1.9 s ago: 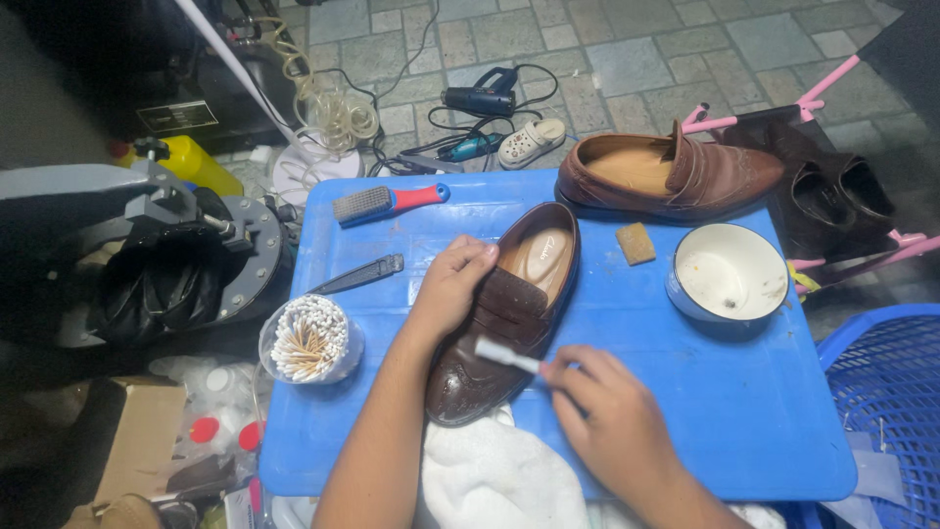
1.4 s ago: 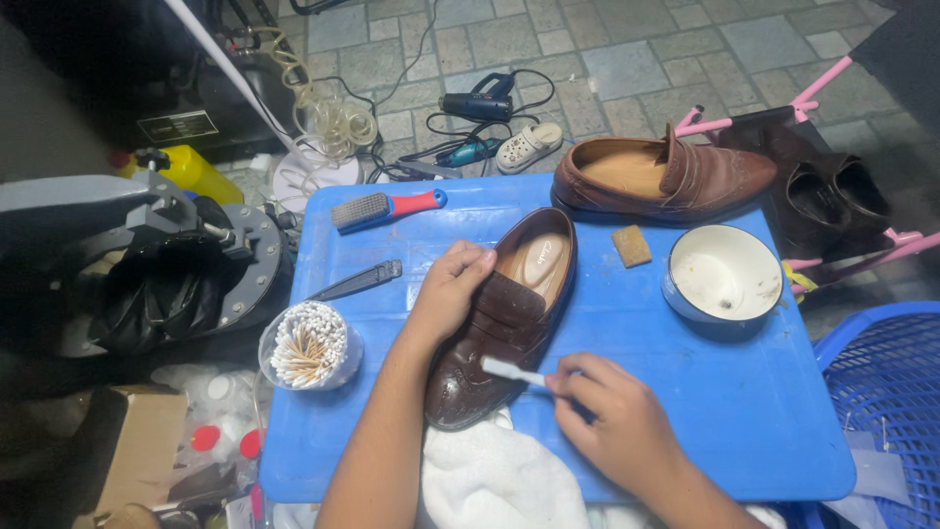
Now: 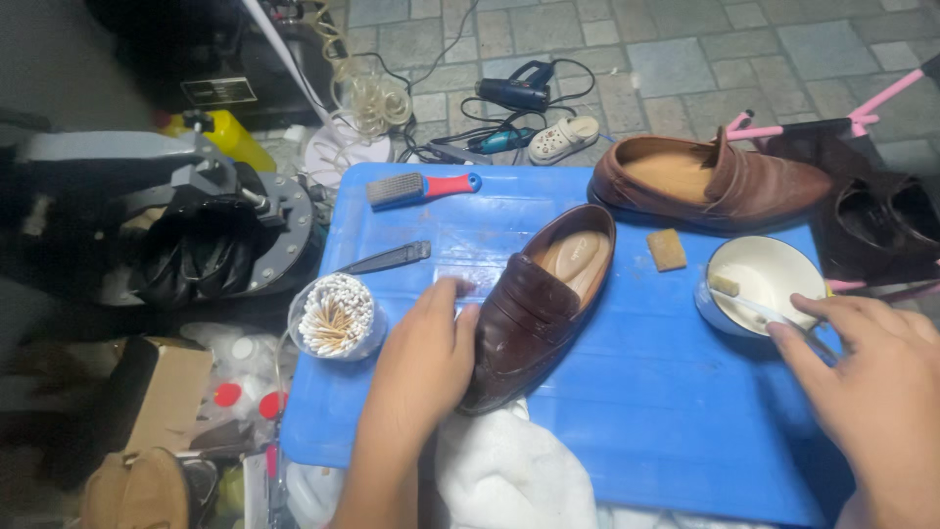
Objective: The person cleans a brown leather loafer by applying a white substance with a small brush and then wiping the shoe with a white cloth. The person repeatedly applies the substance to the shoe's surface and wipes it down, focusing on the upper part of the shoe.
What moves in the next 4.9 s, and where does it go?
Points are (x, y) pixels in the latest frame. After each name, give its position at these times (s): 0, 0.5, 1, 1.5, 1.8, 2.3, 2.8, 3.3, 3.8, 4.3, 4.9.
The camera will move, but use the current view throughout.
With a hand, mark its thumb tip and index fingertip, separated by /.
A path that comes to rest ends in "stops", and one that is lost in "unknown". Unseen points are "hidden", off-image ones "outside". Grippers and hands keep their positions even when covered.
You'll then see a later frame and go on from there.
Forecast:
dark brown leather loafer: (535, 309) (532, 315) (532, 315) (540, 314) (529, 321) (465, 387) (480, 362) (480, 364) (479, 381) (511, 338) (535, 323)
white toothbrush: (778, 319) (797, 341) stops
white cloth: (510, 473) (490, 480) (601, 484) (623, 453) (631, 444) (586, 432) (533, 420) (532, 425) (580, 430) (552, 444) (567, 442)
left hand: (470, 311)/(462, 293) (451, 475)/(436, 453) outside/(543, 500) (595, 378)/(588, 285) (575, 309)/(572, 296) (514, 354)/(531, 336) (488, 282)/(528, 306) (480, 290)/(523, 300) (492, 308)/(545, 331) (498, 290)/(527, 257) (535, 369)/(539, 252)
right hand: (774, 325)/(799, 298) (523, 469)/(515, 432) (614, 449)/(590, 433) (687, 404)/(652, 377) (704, 408)/(683, 371) (585, 335)/(578, 294) (506, 500)/(497, 393) (516, 474)/(510, 407) (577, 325)/(589, 287) (576, 430)/(546, 375) (585, 403)/(607, 341)

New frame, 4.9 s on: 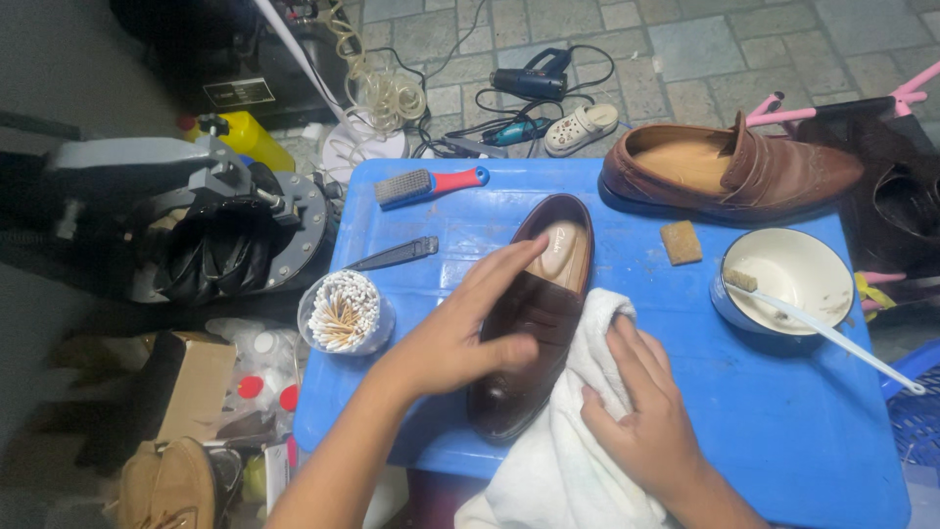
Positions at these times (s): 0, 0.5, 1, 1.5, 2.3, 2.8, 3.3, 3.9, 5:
dark brown leather loafer: (532, 314) (530, 314) (529, 314) (539, 302) (539, 296) (529, 302) (526, 349) (547, 332) (524, 341)
white cloth: (570, 433) (511, 438) (542, 463) (528, 458) (555, 457) (523, 456) (571, 447) (515, 462) (581, 437)
left hand: (531, 360)/(536, 241) (487, 444)/(465, 370) (483, 441)/(463, 374) (494, 428)/(476, 371) (505, 422)/(510, 375) (484, 437)/(487, 383) (452, 448)/(430, 396) (449, 426)/(449, 380) (418, 430)/(429, 381)
right hand: (590, 394)/(612, 330) (510, 450)/(494, 393) (570, 465)/(545, 438) (536, 465)/(523, 440) (566, 419)/(567, 396) (529, 490)/(523, 459) (599, 398)/(620, 345) (529, 486)/(513, 441) (619, 359)/(650, 311)

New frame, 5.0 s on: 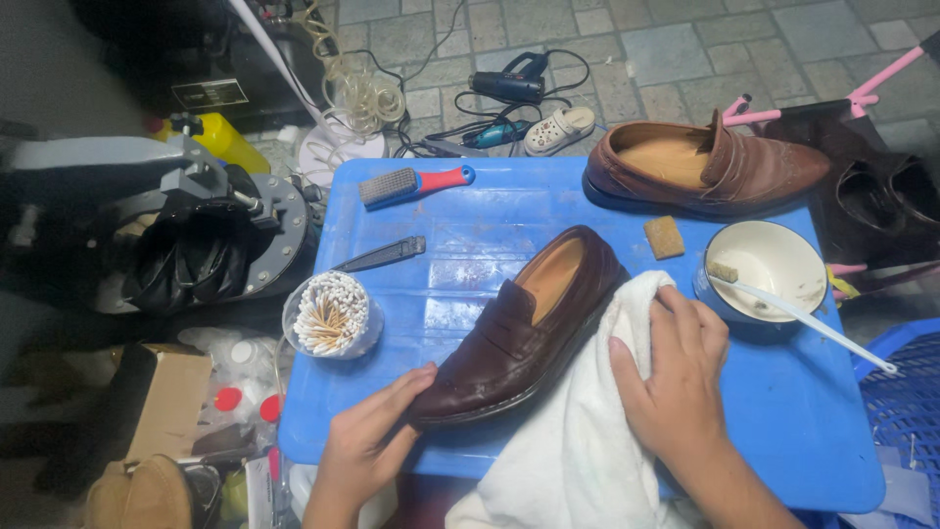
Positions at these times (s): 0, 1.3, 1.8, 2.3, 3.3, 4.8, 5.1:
dark brown leather loafer: (521, 332) (544, 352) (545, 342) (562, 337) (545, 328) (515, 387) (484, 400)
white cloth: (580, 426) (659, 422) (695, 438) (770, 433) (594, 468) (648, 473) (648, 473)
left hand: (415, 424)/(426, 374) (532, 399)/(566, 343) (586, 332)/(564, 310) (566, 313)/(545, 291) (559, 330)/(556, 306) (535, 400)/(522, 338) (473, 374)/(495, 339)
right hand: (616, 349)/(647, 300) (748, 406)/(737, 331) (790, 389)/(783, 348) (807, 402)/(835, 360) (562, 417)/(564, 364) (613, 378)/(625, 262) (602, 357)/(571, 295)

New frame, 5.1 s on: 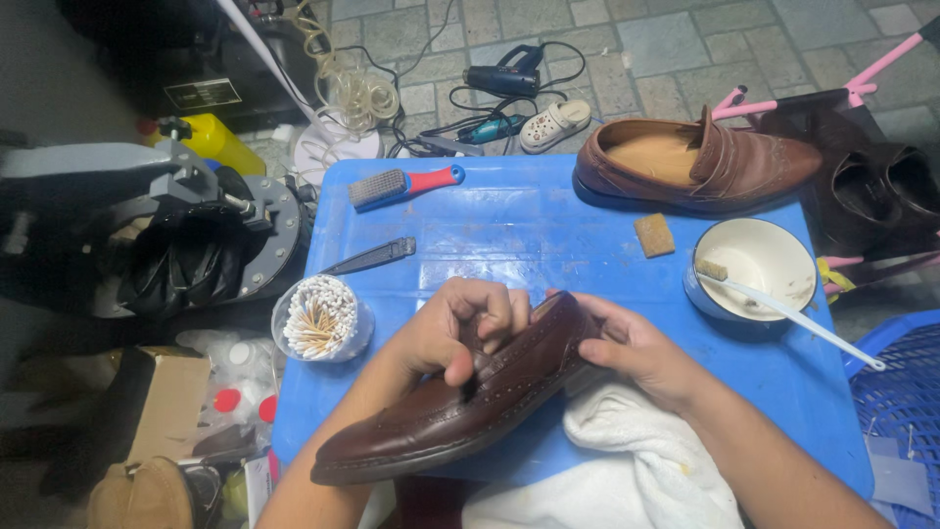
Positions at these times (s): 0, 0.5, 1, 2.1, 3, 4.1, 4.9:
dark brown leather loafer: (467, 400) (503, 348) (526, 344) (513, 365) (530, 354) (518, 325) (515, 330)
left hand: (451, 375)/(476, 339) (430, 278)/(469, 296) (405, 349)/(424, 326) (443, 431)/(415, 373) (504, 446)/(488, 373) (436, 288)/(426, 262) (615, 376)/(543, 250)
right hand: (584, 354)/(556, 293) (627, 322)/(610, 254) (634, 310)/(620, 257) (627, 334)/(597, 273) (618, 332)/(592, 274) (655, 301)/(613, 280) (649, 305)/(607, 287)

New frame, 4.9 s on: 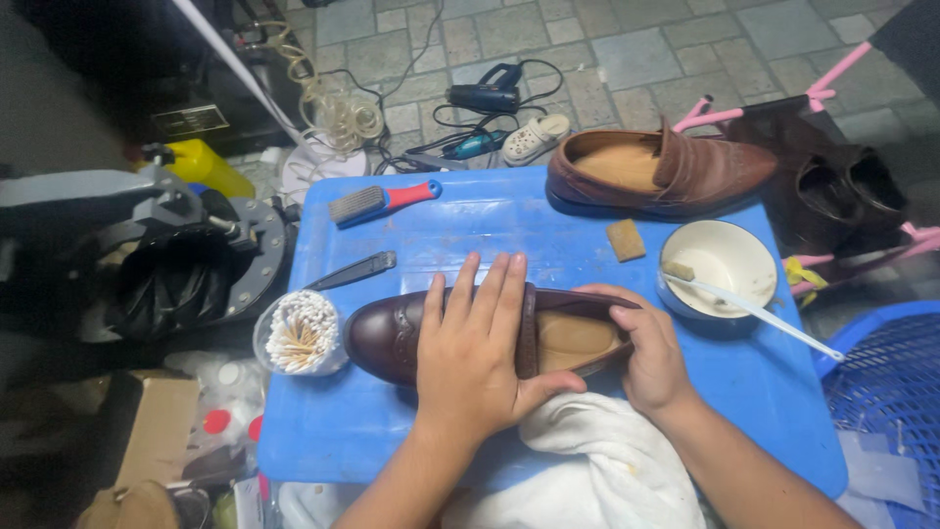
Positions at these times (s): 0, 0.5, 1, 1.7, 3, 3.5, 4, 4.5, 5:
dark brown leather loafer: (492, 338) (484, 316) (436, 311) (429, 287) (491, 394) (522, 409) (519, 350) (494, 359) (353, 500)
left hand: (587, 380)/(513, 259) (499, 290)/(437, 253) (533, 286)/(441, 203) (556, 338)/(587, 299) (586, 426)/(533, 321) (402, 354)/(398, 316) (381, 342)/(402, 341) (388, 343)/(411, 349) outside/(179, 497)
right hand: (623, 310)/(583, 293) (617, 290)/(585, 277) (610, 298)/(576, 267) (603, 304)/(579, 255) (666, 387)/(660, 306) (733, 411)/(645, 307) (604, 322)/(588, 296) (545, 316)/(555, 286) (567, 442)/(531, 378)

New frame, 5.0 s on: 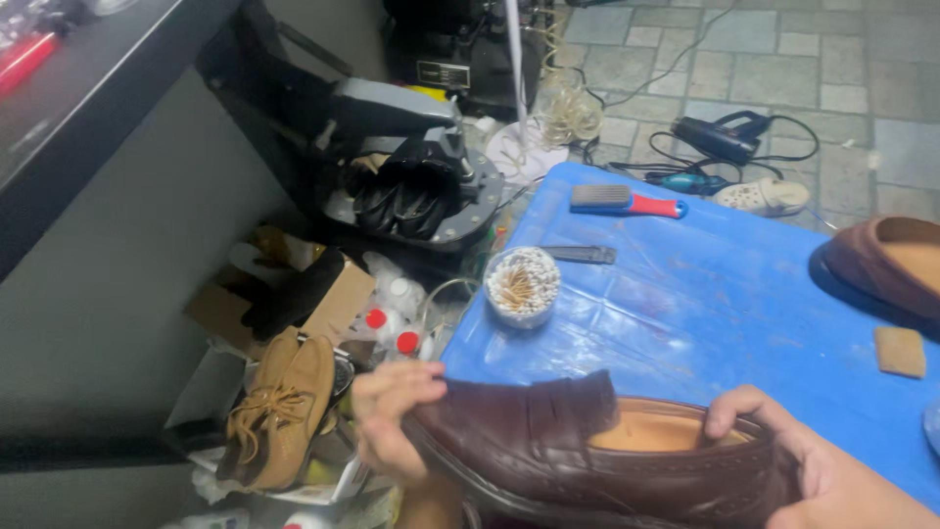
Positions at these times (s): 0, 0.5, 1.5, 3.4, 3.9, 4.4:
dark brown leather loafer: (587, 453) (406, 330) (289, 323) hidden (169, 258) hidden
left hand: (383, 409)/(422, 366) (425, 400)/(395, 366) (250, 368)/(246, 342) (167, 275)/(165, 279) (350, 326)/(348, 313) (607, 319)/(598, 285)
right hand: (751, 516)/(716, 432) (466, 470)/(422, 443) (508, 430)/(483, 391) (518, 394)/(518, 379) (609, 318)/(565, 301) (658, 360)/(633, 346)

